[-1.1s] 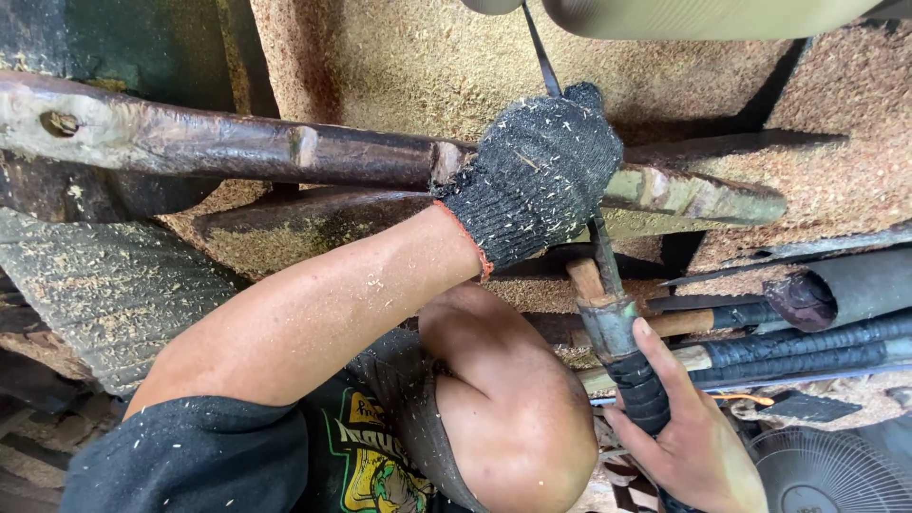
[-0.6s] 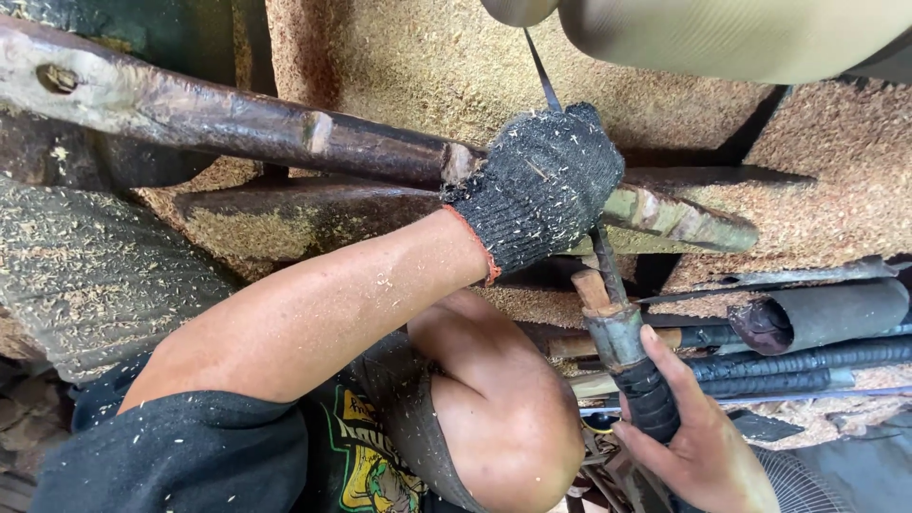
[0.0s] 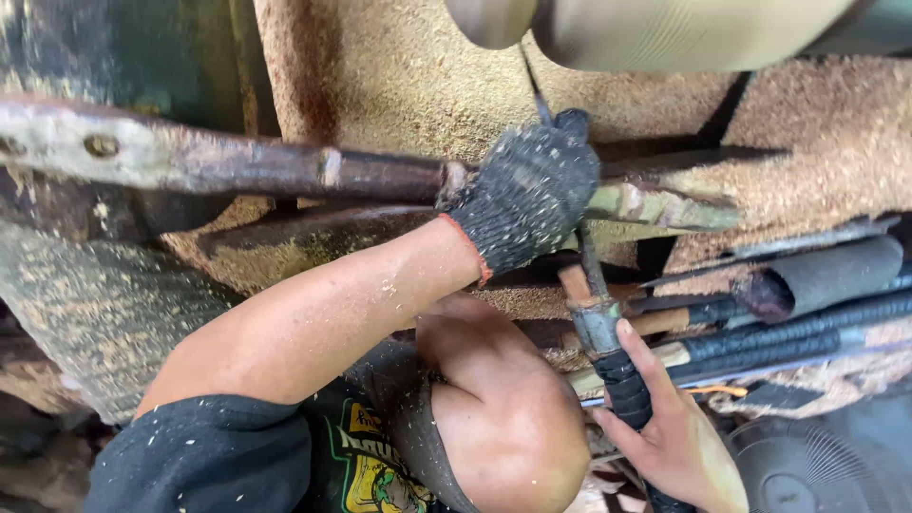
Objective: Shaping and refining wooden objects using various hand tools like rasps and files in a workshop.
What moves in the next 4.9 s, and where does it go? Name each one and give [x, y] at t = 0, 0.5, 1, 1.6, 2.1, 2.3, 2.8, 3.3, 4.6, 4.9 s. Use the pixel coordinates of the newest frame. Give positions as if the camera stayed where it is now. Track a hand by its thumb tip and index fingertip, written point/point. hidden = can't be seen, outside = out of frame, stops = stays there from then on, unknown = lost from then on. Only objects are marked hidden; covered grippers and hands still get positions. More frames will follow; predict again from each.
long turning chisel with black wrapped handle: [596, 285] [559, 320] [544, 304] [531, 306] [529, 306] [535, 303] [538, 302] [540, 309] [539, 342] [557, 337]
left hand: [568, 181]/[569, 173] [563, 187]/[581, 157] [563, 182]/[561, 148] [438, 180]/[440, 155] [420, 218]/[422, 191] [501, 208]/[505, 168] [536, 214]/[545, 168] [539, 223]/[545, 190] [515, 36]/outside [516, 32]/outside
right hand: [604, 417]/[634, 330] [536, 474]/[569, 379] [515, 447]/[555, 355] [512, 447]/[550, 355] [515, 449]/[545, 349] [513, 449]/[543, 348] [516, 461]/[543, 349] [513, 471]/[547, 356] [529, 492]/[560, 399] [563, 481]/[583, 390]

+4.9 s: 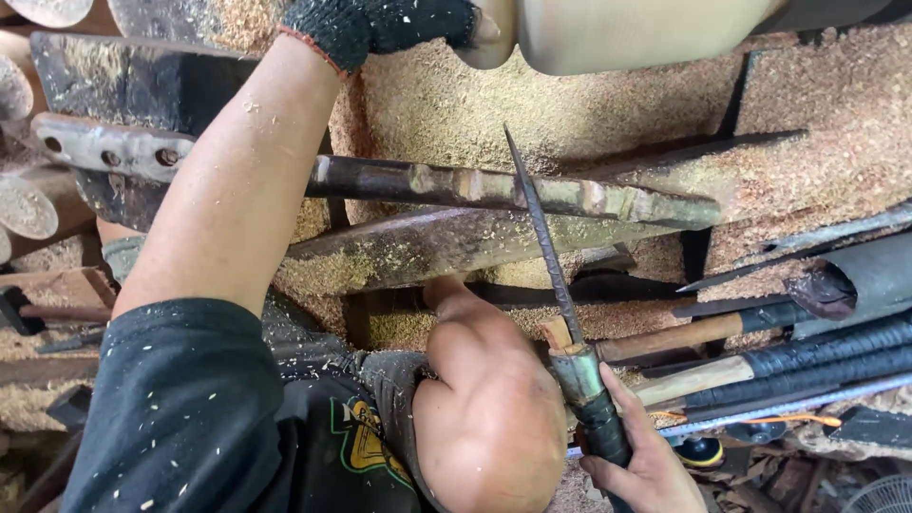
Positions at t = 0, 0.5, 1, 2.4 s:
long turning chisel with black wrapped handle: [570, 321] [588, 302] [569, 284] [547, 263]
left hand: [480, 34]/[443, 14] [471, 68]/outside [554, 172]/[540, 161] [530, 181]/[528, 145]
right hand: [589, 471]/[603, 373] [601, 444]/[619, 345] [581, 430]/[602, 335] [541, 379]/[567, 298]

